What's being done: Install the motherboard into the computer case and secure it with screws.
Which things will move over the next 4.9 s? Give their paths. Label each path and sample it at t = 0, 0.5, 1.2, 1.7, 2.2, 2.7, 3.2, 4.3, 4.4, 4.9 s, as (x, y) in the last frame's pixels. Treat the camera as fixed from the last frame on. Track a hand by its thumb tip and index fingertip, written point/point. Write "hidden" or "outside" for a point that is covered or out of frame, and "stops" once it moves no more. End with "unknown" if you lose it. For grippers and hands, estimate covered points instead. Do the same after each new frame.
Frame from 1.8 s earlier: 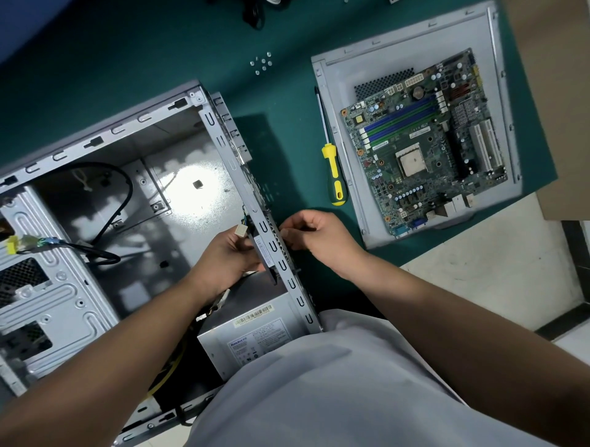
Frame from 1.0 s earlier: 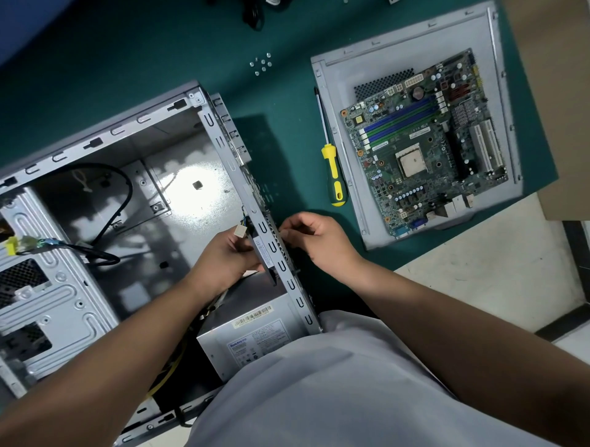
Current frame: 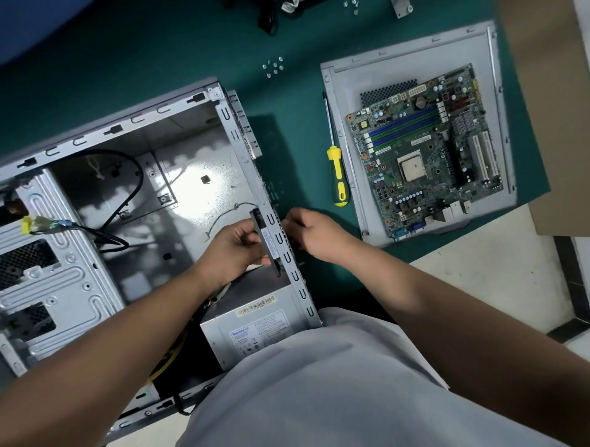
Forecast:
yellow and green screwdriver: (335, 156) (335, 156) (335, 156) (335, 156) (335, 156) (335, 156) (343, 155) (363, 181) (355, 193) (345, 204)
right hand: (281, 221)/(287, 235) (282, 219)/(286, 235) (289, 232)/(286, 232) (292, 233)/(281, 231) (300, 239)/(282, 232) (324, 194)/(346, 178) (351, 168)/(367, 146) (378, 171)/(413, 150) (372, 181)/(403, 161) (360, 189)/(388, 173)

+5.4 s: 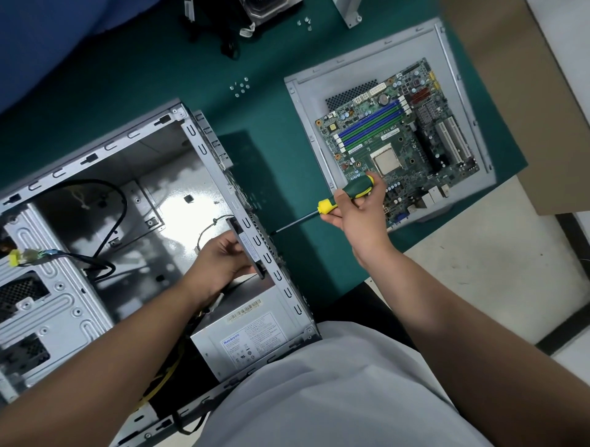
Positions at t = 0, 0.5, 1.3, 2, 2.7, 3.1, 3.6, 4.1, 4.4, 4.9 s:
yellow and green screwdriver: (327, 206) (328, 209) (320, 197) (323, 203) (320, 199) stops
right hand: (337, 191)/(363, 173) (340, 197)/(358, 182) (357, 162)/(347, 163) (345, 162)/(335, 180) (347, 159)/(340, 172) (344, 161)/(343, 173) (340, 152)/(340, 167) (343, 150)/(341, 159) (348, 156)/(345, 167) (348, 159)/(342, 165)

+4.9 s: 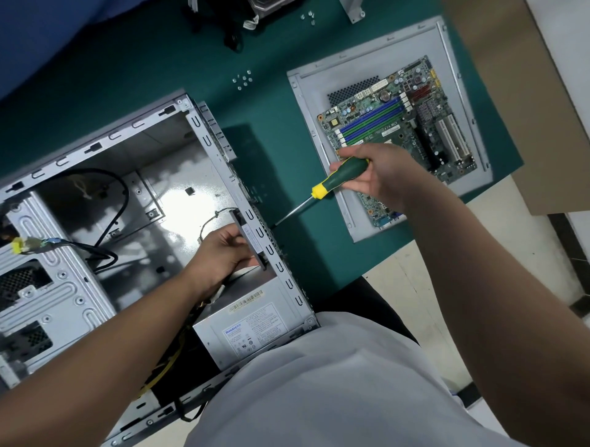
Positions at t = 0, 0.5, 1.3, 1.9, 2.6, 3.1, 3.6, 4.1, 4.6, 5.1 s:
yellow and green screwdriver: (320, 191) (322, 196) (309, 163) (281, 178) stops
small black screw: hidden hidden hidden hidden hidden (247, 71) hidden hidden hidden (281, 240)
right hand: (349, 154)/(343, 160) (344, 164)/(346, 168) (339, 170)/(339, 167) (295, 193)/(309, 180) (247, 74)/(241, 69) (251, 74)/(243, 78) (269, 124)/(269, 123) (297, 224)/(288, 222) (280, 237)/(279, 234) (283, 239)/(280, 235)

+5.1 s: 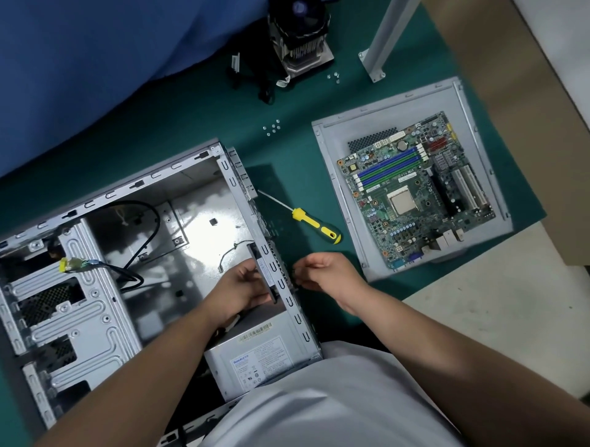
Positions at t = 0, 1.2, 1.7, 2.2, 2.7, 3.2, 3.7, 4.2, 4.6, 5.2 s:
yellow and green screwdriver: (301, 216) (301, 216) (301, 216) (301, 216) (301, 216) (301, 216) (301, 216) (302, 212) (329, 198) (312, 196)
right hand: (296, 274)/(293, 269) (291, 279)/(292, 276) (293, 281)/(291, 275) (293, 281)/(291, 274) (294, 283)/(290, 274) (294, 283)/(291, 275) (310, 245)/(308, 238) (320, 232)/(319, 211) (331, 195)/(342, 166) (313, 213)/(310, 177)

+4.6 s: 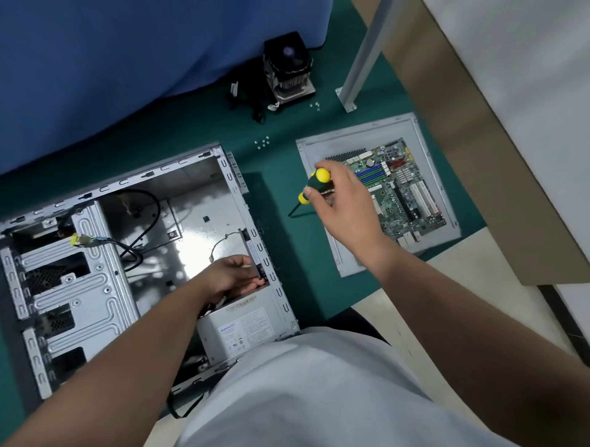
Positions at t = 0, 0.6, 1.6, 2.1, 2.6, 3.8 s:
yellow and green screwdriver: (308, 194) (294, 193) (318, 233) (311, 245) (312, 248) (320, 242)
left hand: (255, 274)/(256, 272) (250, 276)/(254, 272) (242, 282)/(248, 280) (236, 282)/(245, 282) (238, 286)/(249, 282) (249, 280)/(258, 270)
right hand: (309, 189)/(318, 168) (295, 205)/(294, 175) (321, 227)/(349, 197) (313, 239)/(337, 215) (314, 242)/(338, 220) (323, 236)/(348, 214)

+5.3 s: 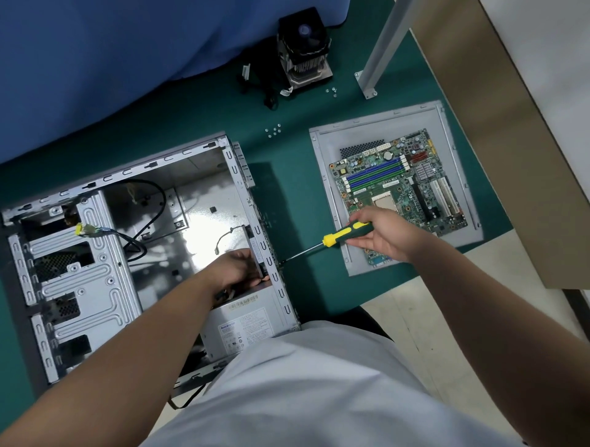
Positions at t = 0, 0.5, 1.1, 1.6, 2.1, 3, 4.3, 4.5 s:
yellow and green screwdriver: (330, 240) (329, 239) (325, 234) (322, 229) (322, 229) (326, 235) stops
right hand: (356, 217)/(351, 220) (354, 218)/(347, 224) (348, 200)/(345, 214) (345, 195)/(341, 205) (342, 199)/(337, 203) (348, 208)/(341, 206) (346, 204)/(344, 218) (351, 210)/(343, 212)

